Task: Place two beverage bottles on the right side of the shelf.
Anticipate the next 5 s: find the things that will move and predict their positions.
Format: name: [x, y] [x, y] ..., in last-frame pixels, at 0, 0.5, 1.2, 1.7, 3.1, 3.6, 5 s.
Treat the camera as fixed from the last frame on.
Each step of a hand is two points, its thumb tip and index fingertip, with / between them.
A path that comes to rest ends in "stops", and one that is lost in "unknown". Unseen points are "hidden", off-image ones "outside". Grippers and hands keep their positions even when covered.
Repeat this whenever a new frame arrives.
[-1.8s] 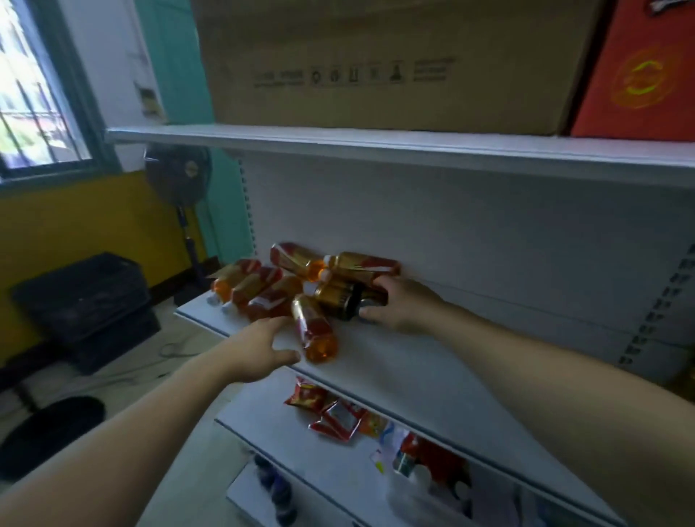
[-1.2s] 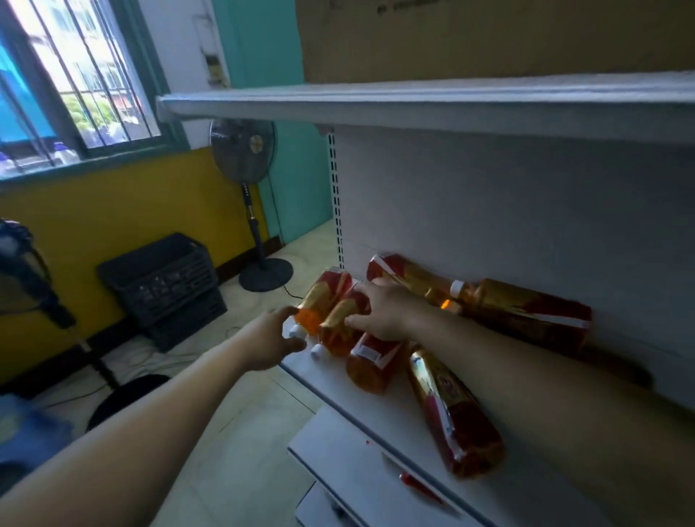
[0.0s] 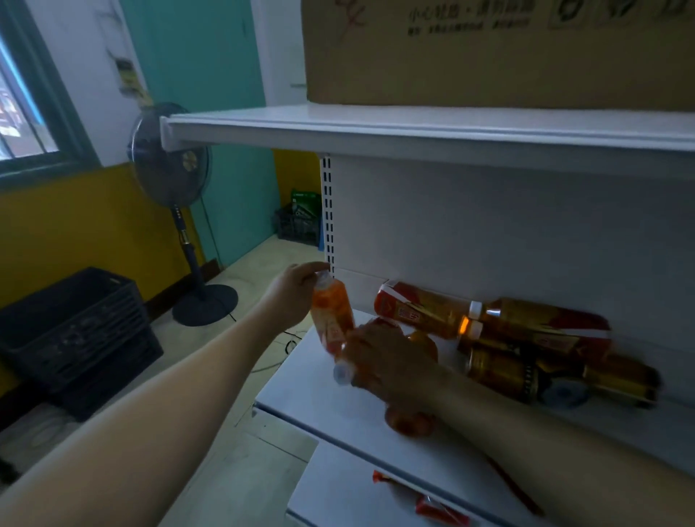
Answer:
amber drink bottle with white cap: [332, 313] [337, 310] [675, 450] hidden hidden hidden hidden
amber drink bottle with white cap: [367, 350] [375, 328] outside hidden hidden hidden hidden
left hand: [312, 272]/[330, 264] [349, 308]/[336, 257] outside unknown
right hand: [340, 377]/[338, 352] [362, 322]/[392, 284] outside unknown

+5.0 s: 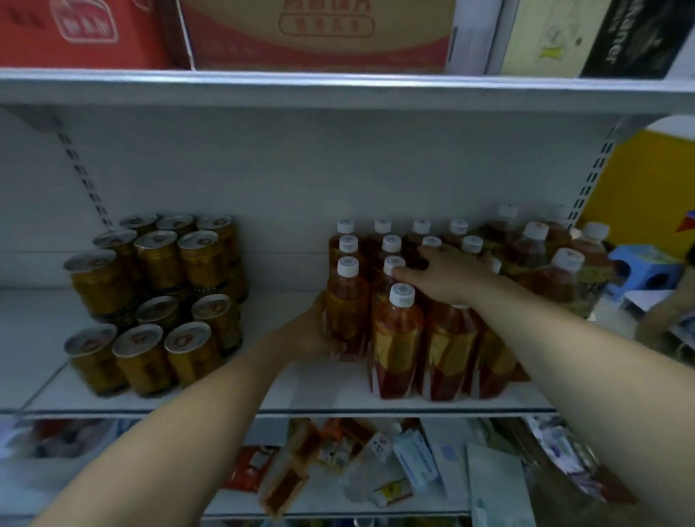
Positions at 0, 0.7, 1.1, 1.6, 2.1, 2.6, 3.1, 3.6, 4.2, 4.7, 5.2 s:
amber drink bottle with white cap: [347, 309] hidden hidden hidden hidden hidden hidden hidden hidden [342, 290] [342, 290]
amber drink bottle with white cap: outside outside outside outside outside outside outside outside outside [117, 420] [266, 340]
amber drink bottle with white cap: hidden outside outside outside outside outside outside outside outside [180, 518] [341, 363]
left hand: [353, 345]/[334, 289] outside outside outside outside outside outside outside outside [86, 474]/[133, 368] [264, 371]/[268, 319]
right hand: [390, 266]/[417, 250] outside/[63, 254] outside outside outside outside outside outside outside [121, 490]/[171, 470] [298, 354]/[349, 325]

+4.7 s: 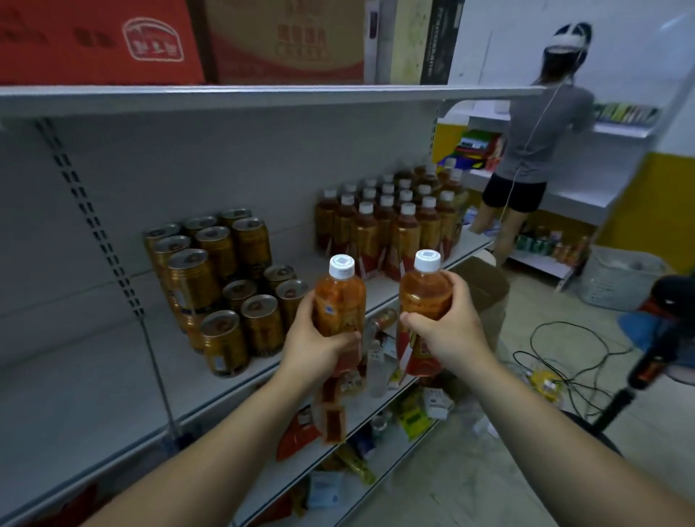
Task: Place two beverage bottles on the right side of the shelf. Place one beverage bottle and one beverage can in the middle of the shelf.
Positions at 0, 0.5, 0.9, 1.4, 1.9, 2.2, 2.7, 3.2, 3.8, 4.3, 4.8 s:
amber drink bottle with white cap: [340, 315] [339, 272] [338, 263] [328, 246] [307, 230] stops
amber drink bottle with white cap: [424, 314] [388, 265] [380, 258] [378, 260] [378, 260] [378, 260] [382, 253] stops
left hand: [362, 333]/[326, 286] [356, 285]/[331, 260] [353, 273]/[325, 252] [342, 256]/[316, 238] [319, 244]/[293, 224] [342, 234]/[328, 238] [399, 264]/[366, 247] [371, 258]/[331, 241] [136, 459]/[50, 433] outside outside
right hand: [399, 312]/[434, 269] [373, 263]/[390, 236] [380, 244]/[397, 212] [369, 203]/[362, 193] [369, 205]/[362, 196] [367, 204]/[362, 200] [367, 202]/[361, 203] [365, 191]/[359, 193] [110, 338]/[103, 290] outside outside

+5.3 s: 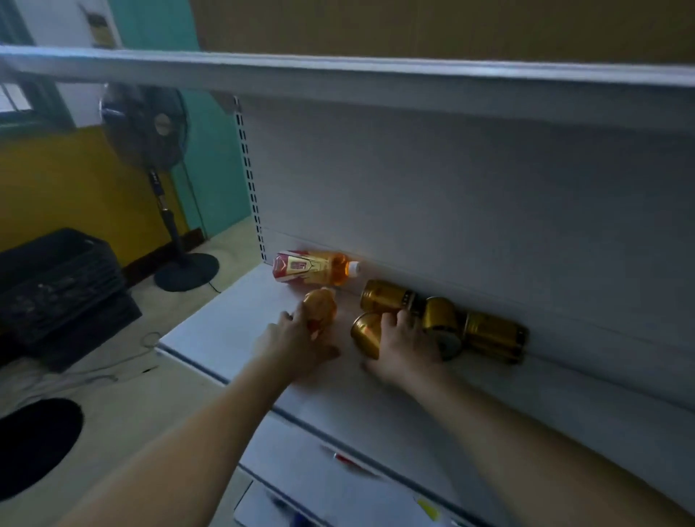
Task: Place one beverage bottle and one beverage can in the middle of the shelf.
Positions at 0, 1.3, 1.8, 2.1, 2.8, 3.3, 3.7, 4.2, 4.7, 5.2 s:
amber drink bottle with white cap: [314, 317] [638, 468] outside hidden hidden outside hidden hidden hidden hidden
gold beverage can: [374, 336] outside hidden hidden hidden hidden hidden hidden outside outside
left hand: [336, 347]/[302, 300] outside/[618, 433] outside unknown
right hand: [359, 361]/[385, 317] outside unknown

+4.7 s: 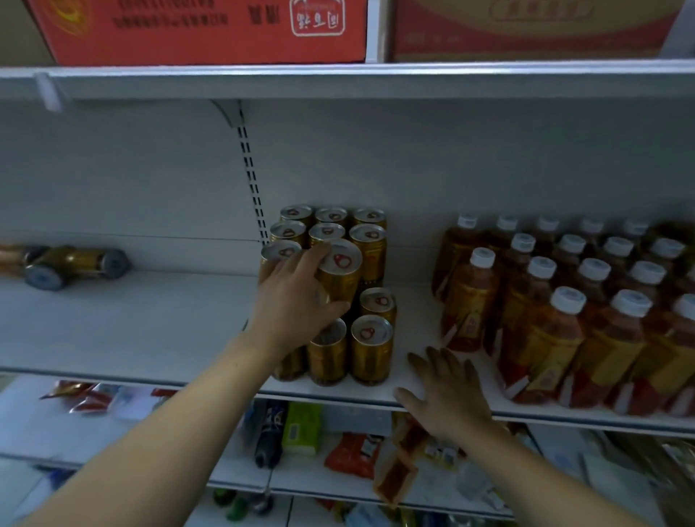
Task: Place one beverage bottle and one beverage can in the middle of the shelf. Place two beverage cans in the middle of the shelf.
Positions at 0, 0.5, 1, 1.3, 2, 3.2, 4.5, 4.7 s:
amber drink bottle with white cap: [470, 301] [470, 301] [470, 301] [479, 300] [470, 281] hidden hidden hidden
gold beverage can: [339, 276] [326, 275] stops
gold beverage can: [49, 271] [49, 271] [49, 271] [49, 271] [49, 271] [49, 271] [37, 301] [15, 305]
gold beverage can: [97, 263] [97, 263] [97, 263] [97, 263] [97, 263] [97, 263] [86, 304] [85, 306]
left hand: [349, 302]/[325, 241] [334, 297]/[313, 241] [400, 275]/[384, 219] [495, 311]/[486, 271] [463, 287]/[452, 242] outside [32, 305]/[43, 272] [9, 315]/[7, 276]
right hand: [397, 387]/[409, 350] [396, 389]/[411, 352] [502, 230]/[509, 221] [520, 250]/[522, 235] [520, 252]/[528, 239] [18, 283]/[68, 259] [65, 317]/[102, 290] [57, 323]/[94, 301]

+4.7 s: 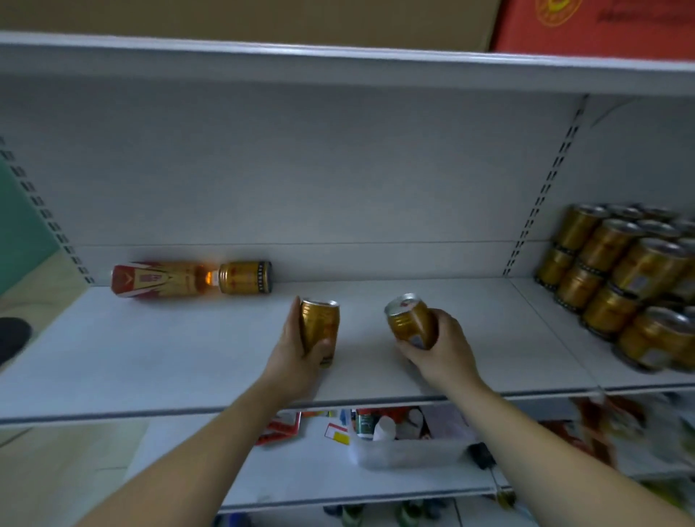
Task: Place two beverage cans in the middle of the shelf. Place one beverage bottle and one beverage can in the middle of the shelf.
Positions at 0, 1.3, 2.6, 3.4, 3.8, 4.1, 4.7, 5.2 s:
amber drink bottle with white cap: [163, 279] [163, 279] [163, 279] [163, 279] [163, 279] [163, 279] [169, 290] [278, 297]
gold beverage can: [319, 329] outside [694, 297] hidden hidden hidden hidden hidden
gold beverage can: [412, 323] outside outside hidden hidden hidden hidden hidden
gold beverage can: [245, 277] [245, 277] [245, 277] [245, 277] [245, 277] [233, 276] [292, 306] [392, 318]
left hand: [328, 340]/[297, 297] outside outside/[644, 277] [409, 375]/[367, 331] [280, 356]/[250, 328] [217, 337]/[195, 312] [186, 296]/[185, 259] [288, 306]/[284, 274]
right hand: [395, 344]/[419, 316] outside outside [425, 280]/[409, 235] [275, 288]/[271, 258] [235, 292]/[236, 256] [281, 324]/[298, 288] [364, 326]/[396, 295]

